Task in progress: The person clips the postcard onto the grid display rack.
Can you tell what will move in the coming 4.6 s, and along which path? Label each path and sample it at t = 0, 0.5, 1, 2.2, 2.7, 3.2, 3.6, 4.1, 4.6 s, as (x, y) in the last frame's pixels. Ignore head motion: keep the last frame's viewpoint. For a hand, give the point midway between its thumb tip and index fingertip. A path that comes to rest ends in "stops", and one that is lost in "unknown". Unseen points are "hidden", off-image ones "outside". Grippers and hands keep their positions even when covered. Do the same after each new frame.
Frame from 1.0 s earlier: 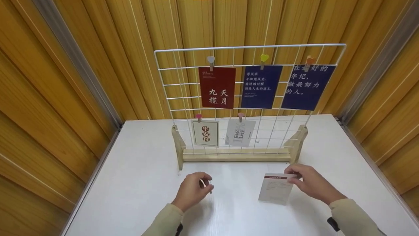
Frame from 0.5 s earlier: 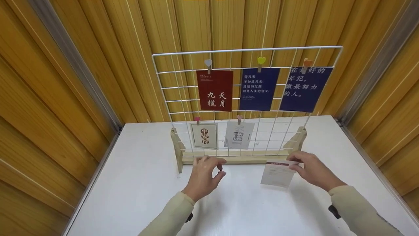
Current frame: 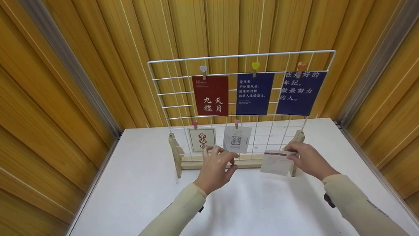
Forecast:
white postcard with red stripe: (277, 163) (275, 151) (274, 146) (275, 141) (277, 141) stops
small wooden clip with pink heart: (227, 168) (236, 163) hidden hidden hidden hidden hidden hidden hidden
left hand: (242, 164) (250, 160) (258, 151) (268, 138) (272, 133) (275, 132) (279, 129) stops
right hand: (291, 157) (289, 146) (289, 141) (290, 133) (290, 131) (292, 129) (293, 127) (291, 129) (291, 130)

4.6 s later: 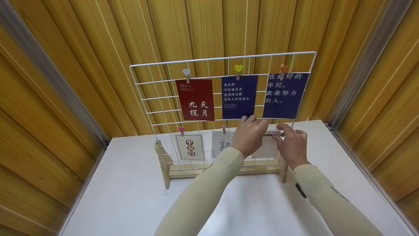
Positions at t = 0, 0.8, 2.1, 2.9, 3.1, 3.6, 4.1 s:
left hand: (267, 130) (266, 130) (270, 127) (273, 126) (273, 125) (270, 130) (238, 161)

